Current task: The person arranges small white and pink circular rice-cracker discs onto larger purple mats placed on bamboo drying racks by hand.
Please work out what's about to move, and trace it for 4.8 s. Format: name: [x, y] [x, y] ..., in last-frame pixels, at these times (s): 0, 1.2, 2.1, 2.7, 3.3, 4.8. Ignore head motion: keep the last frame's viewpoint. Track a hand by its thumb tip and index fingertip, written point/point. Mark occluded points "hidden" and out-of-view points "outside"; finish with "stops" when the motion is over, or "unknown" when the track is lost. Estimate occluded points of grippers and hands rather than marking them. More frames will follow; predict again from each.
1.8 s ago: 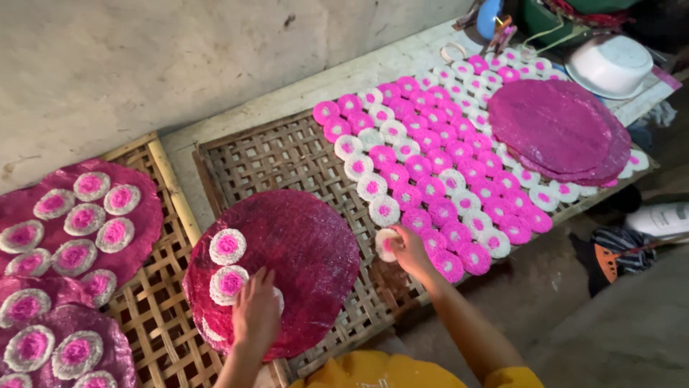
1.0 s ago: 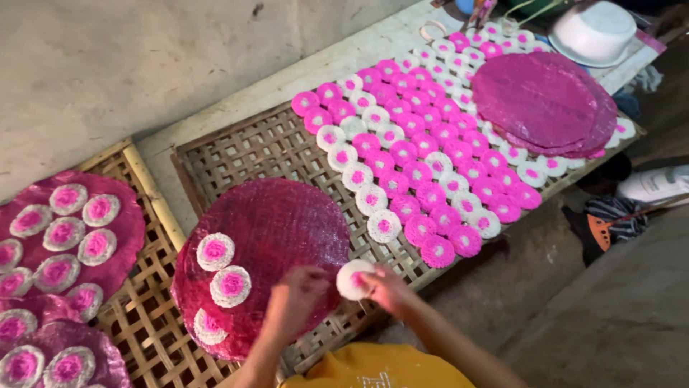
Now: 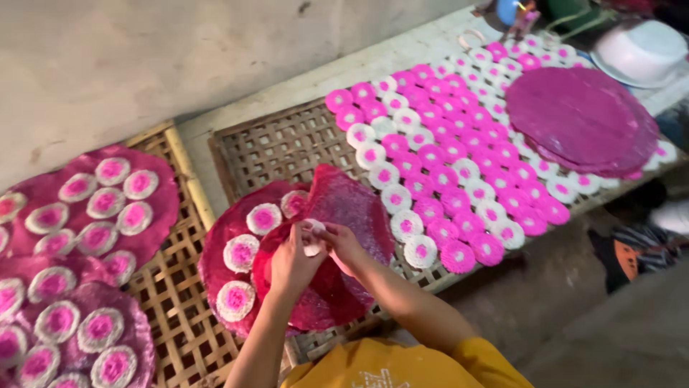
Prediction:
dark red round mat: [328, 253] [329, 246] [293, 249] [398, 169] [581, 106] [541, 101]
white and pink cracker disc: [312, 237] [427, 267] stops
white and pink cracker disc: hidden [320, 249] [319, 115] [316, 107] stops
white and pink cracker disc: [295, 203] [295, 203] [295, 203] [295, 203] [295, 203] [325, 142]
left hand: [321, 245]/[303, 225] [295, 252]/[302, 251] [237, 282]/[235, 282] [309, 215]/[306, 208] [319, 258]/[312, 248] [320, 148]/[316, 141]
right hand: [317, 230]/[309, 227] [317, 264]/[312, 255] [323, 111]/[326, 99] [427, 153]/[417, 146] [612, 112]/[619, 105] [331, 138]/[335, 128]

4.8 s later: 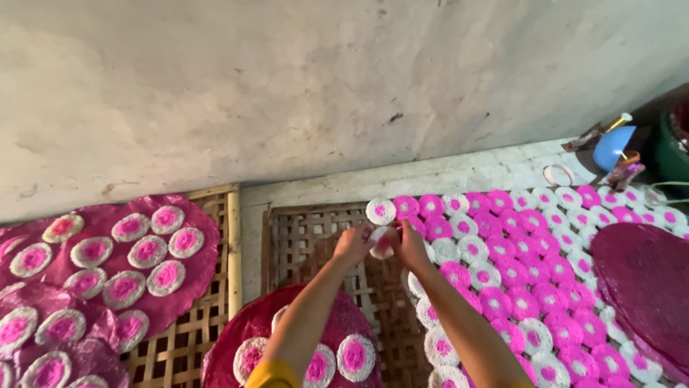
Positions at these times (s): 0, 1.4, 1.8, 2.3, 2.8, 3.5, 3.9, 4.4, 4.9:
white and pink cracker disc: [382, 241] [390, 226] stops
white and pink cracker disc: [281, 319] [381, 270] [386, 257] [396, 247] stops
white and pink cracker disc: [355, 357] [355, 357] [355, 357] [355, 357] [396, 316] [404, 272] stops
white and pink cracker disc: [317, 365] [317, 365] [317, 365] [317, 365] [317, 365] [317, 365] [332, 344] [400, 317] [404, 303]
left hand: [374, 241]/[372, 231] [369, 265]/[369, 254] [374, 253]/[372, 244] [357, 348]/[353, 322] [394, 312]/[390, 293] [346, 315]/[345, 290] [325, 341]/[324, 322] [390, 310]/[390, 298] [386, 299]/[386, 289]
right hand: [388, 233]/[395, 224] [387, 268]/[388, 256] [393, 255]/[393, 251] [397, 325]/[401, 311] [408, 314]/[402, 302] [408, 295]/[415, 278] [359, 361]/[358, 349] [413, 314]/[412, 304] [415, 300]/[423, 283]

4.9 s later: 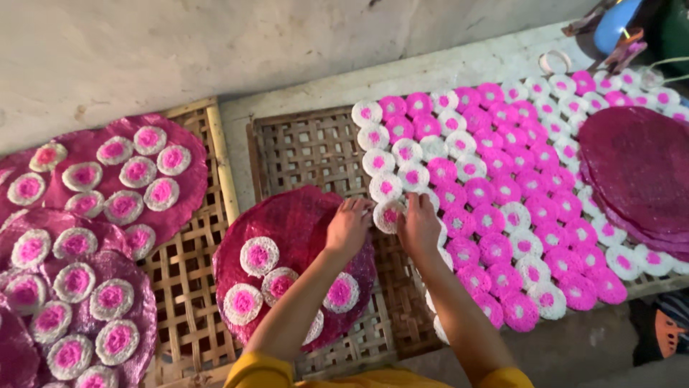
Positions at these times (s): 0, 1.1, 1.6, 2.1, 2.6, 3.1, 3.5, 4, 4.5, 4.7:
white and pink cracker disc: [340, 292] [399, 242] [395, 246] [402, 243] stops
white and pink cracker disc: [258, 255] [258, 255] [258, 256] [312, 263] [401, 275] [408, 280] [413, 274] stops
white and pink cracker disc: [280, 286] [280, 286] [280, 286] [280, 286] [280, 286] [290, 284] [330, 310] [413, 315] [421, 310] [421, 310]
left hand: [371, 213]/[371, 205] [392, 240]/[388, 227] [272, 250]/[261, 237] [326, 266]/[318, 248] [386, 267]/[389, 254] [284, 275]/[282, 255] [333, 303]/[325, 289] [397, 298]/[397, 287] [302, 315]/[296, 292] [312, 320]/[303, 305]
right hand: [399, 213]/[408, 195] [408, 237]/[413, 224] [409, 237]/[415, 219] [330, 257]/[322, 247] [411, 271]/[414, 258] [396, 284]/[402, 262] [349, 301]/[340, 299] [415, 297]/[417, 285] [441, 293]/[448, 275] [428, 313]/[428, 298]

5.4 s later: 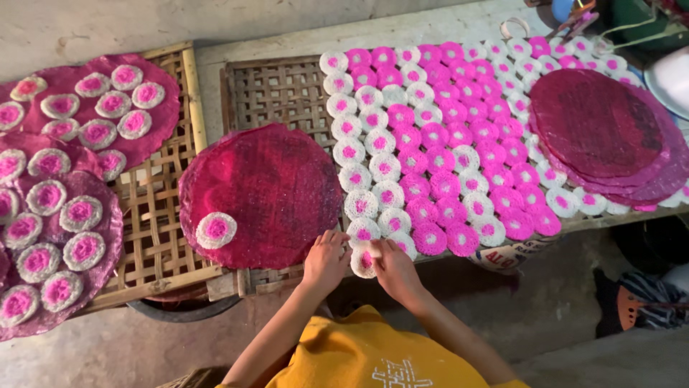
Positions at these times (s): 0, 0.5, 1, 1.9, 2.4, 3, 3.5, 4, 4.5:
crimson round mat: [261, 196] [261, 196] [261, 196] [284, 194] [284, 169] [274, 174] [462, 112] [578, 130] [571, 144]
white and pink cracker disc: [365, 260] [358, 260] [341, 248] stops
white and pink cracker disc: [216, 230] [216, 230] [221, 233] [255, 150] [309, 97] [308, 71] stops
left hand: [350, 253]/[346, 239] [351, 260]/[347, 253] [258, 236]/[256, 227] [248, 148]/[237, 126] [244, 135]/[226, 119] [239, 158]/[216, 135] [268, 179]/[259, 156] [254, 199]/[238, 182] [271, 171]/[265, 157]
right hand: [373, 258]/[371, 244] [364, 232]/[369, 219] [312, 230]/[316, 215] [266, 162]/[262, 155] [311, 91]/[315, 82] [250, 138]/[251, 132] [525, 102]/[527, 103] [614, 136]/[623, 139] [309, 156]/[307, 150]

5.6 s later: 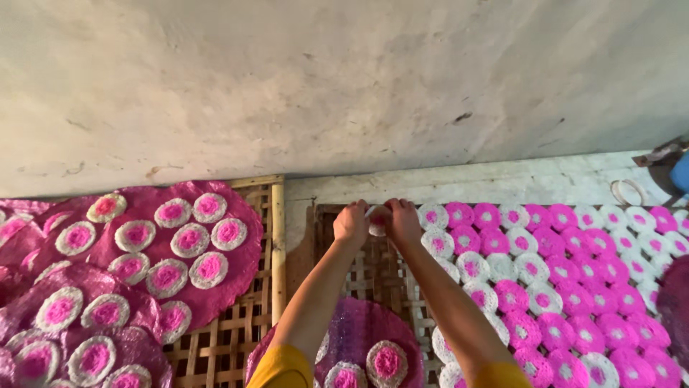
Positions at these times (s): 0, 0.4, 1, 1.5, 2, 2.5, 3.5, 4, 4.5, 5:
white and pink cracker disc: [308, 347] [306, 346] [313, 306] [350, 219] [356, 209] stops
white and pink cracker disc: [386, 362] [386, 362] [386, 362] [386, 362] [393, 359] [396, 325] [416, 233] stops
white and pink cracker disc: outside outside outside outside outside outside outside outside [398, 258] [388, 242]
left hand: [367, 216]/[367, 208] [304, 314]/[306, 303] [301, 316]/[306, 296] [344, 213]/[338, 208] [360, 359]/[366, 335] [383, 339]/[386, 323] [405, 304]/[406, 288] outside/[393, 387] [387, 264]/[383, 249] [372, 261]/[376, 247]
right hand: [384, 213]/[387, 204] [333, 341]/[331, 322] [325, 297]/[322, 295] [359, 213]/[361, 203] [397, 383]/[393, 348] [409, 323]/[403, 319] [423, 268]/[425, 251] outside [403, 254]/[407, 243] [400, 245]/[405, 226]

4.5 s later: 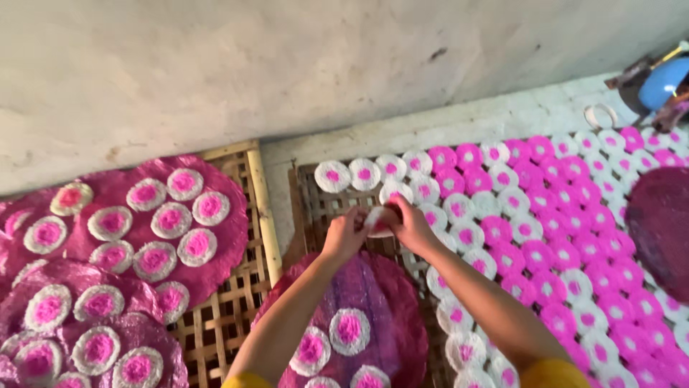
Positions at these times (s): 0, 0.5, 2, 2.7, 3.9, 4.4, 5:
white and pink cracker disc: [380, 221] [369, 207] hidden [365, 195] stops
white and pink cracker disc: [349, 331] [349, 331] [340, 204] [335, 200] stops
white and pink cracker disc: [309, 350] [309, 350] [309, 350] [314, 344] [311, 189] stops
left hand: [370, 228]/[365, 214] [355, 227]/[357, 214] [327, 209]/[325, 199] [317, 351]/[324, 320] [302, 193]/[295, 186] [310, 227]/[308, 219] [336, 385]/[343, 360]
right hand: [385, 217]/[388, 205] [381, 208]/[384, 189] [351, 201]/[347, 187] [345, 318]/[338, 305] [321, 185]/[320, 174] [342, 204]/[341, 189] [377, 323]/[374, 306]

